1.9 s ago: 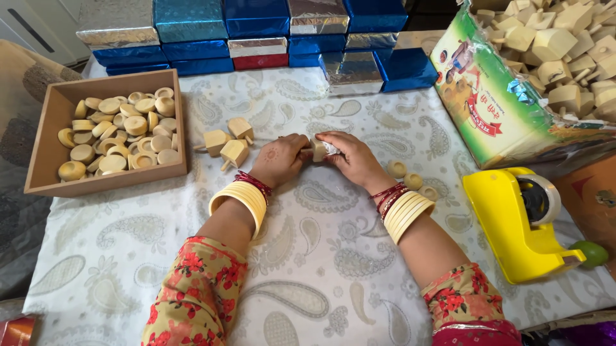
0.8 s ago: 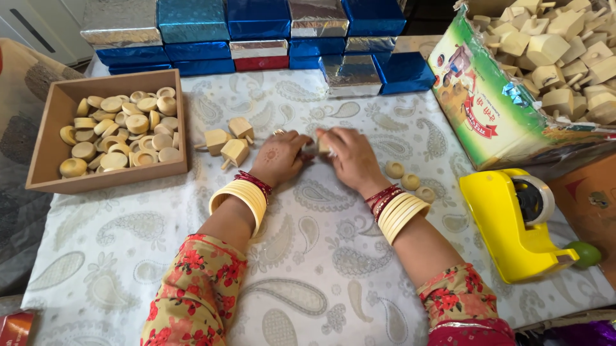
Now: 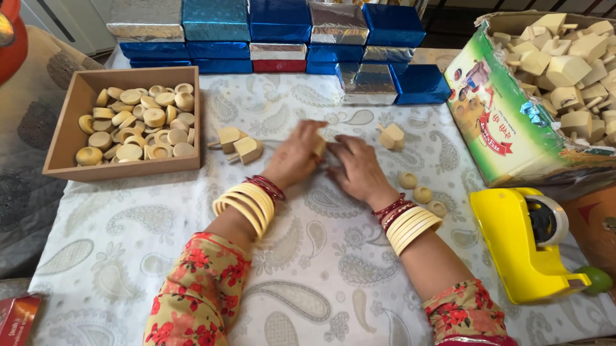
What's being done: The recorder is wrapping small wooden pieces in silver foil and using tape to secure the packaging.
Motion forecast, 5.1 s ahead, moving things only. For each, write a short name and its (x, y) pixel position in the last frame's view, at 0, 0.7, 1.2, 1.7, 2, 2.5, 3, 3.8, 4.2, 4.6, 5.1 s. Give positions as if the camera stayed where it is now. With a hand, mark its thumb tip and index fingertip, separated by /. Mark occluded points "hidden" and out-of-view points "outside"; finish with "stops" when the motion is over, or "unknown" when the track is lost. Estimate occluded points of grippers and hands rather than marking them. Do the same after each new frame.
wooden spinning top: (319, 146) (322, 156) (323, 163) (329, 162) (330, 160) (331, 154) (326, 160) (328, 156) stops
small silvery-white folded sheet: hidden hidden (326, 154) (327, 153) (336, 152) (339, 152) (329, 151) (319, 155) (343, 149) (320, 151) (343, 147)
left hand: (318, 156)/(322, 123) (300, 158)/(307, 151) (306, 164)/(311, 155) (315, 164)/(316, 155) (311, 161)/(313, 159) (312, 158)/(319, 150) (310, 156)/(312, 152) (313, 155)/(310, 154) (318, 154)/(316, 154) (314, 159)/(313, 152) (317, 155)/(315, 158)
right hand: (332, 162)/(331, 142) (332, 166)/(318, 141) (332, 157)/(326, 137) (331, 163)/(322, 144) (340, 155)/(334, 148) (344, 159)/(332, 138) (343, 156)/(332, 146) (329, 165)/(320, 150) (343, 157)/(340, 143) (334, 164)/(317, 143) (357, 149)/(345, 137)

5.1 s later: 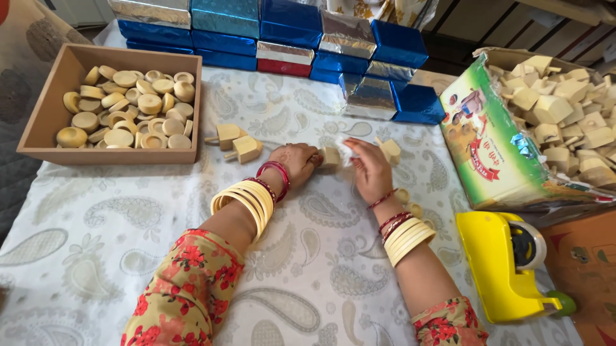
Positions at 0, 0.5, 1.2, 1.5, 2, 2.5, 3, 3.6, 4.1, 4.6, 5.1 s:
wooden spinning top: (330, 158) (328, 159) (332, 162) (329, 155) (332, 169) (328, 167) (324, 165) stops
small silvery-white folded sheet: (346, 153) (340, 157) (342, 159) (347, 155) (335, 161) (327, 160) (329, 158) (326, 158) (347, 160) (329, 160) (322, 161)
left hand: (318, 157)/(315, 160) (317, 159)/(314, 156) (321, 160)/(315, 156) (319, 159)/(312, 162) (326, 160)/(319, 153) (315, 159)/(308, 164) (319, 154)/(315, 152) (313, 152)/(309, 152) (314, 162)/(312, 159) (302, 158)/(306, 154) (306, 158)/(308, 154)
right hand: (359, 156)/(349, 143) (344, 166)/(334, 148) (340, 165)/(335, 149) (349, 160)/(342, 147) (337, 166)/(331, 149) (328, 166)/(326, 142) (336, 168)/(326, 145) (329, 171)/(322, 147) (345, 165)/(340, 152) (336, 170)/(322, 148) (327, 173)/(319, 146)

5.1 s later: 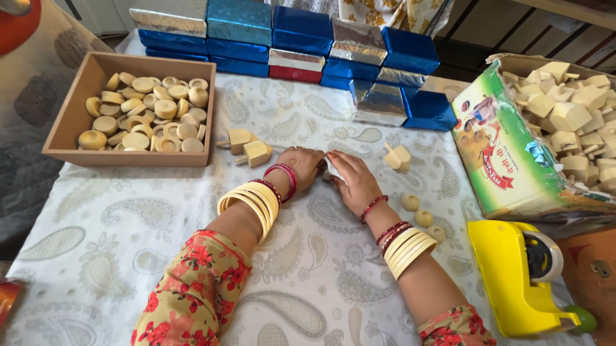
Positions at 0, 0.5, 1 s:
small silvery-white folded sheet: (331, 167) (349, 165) (337, 170)

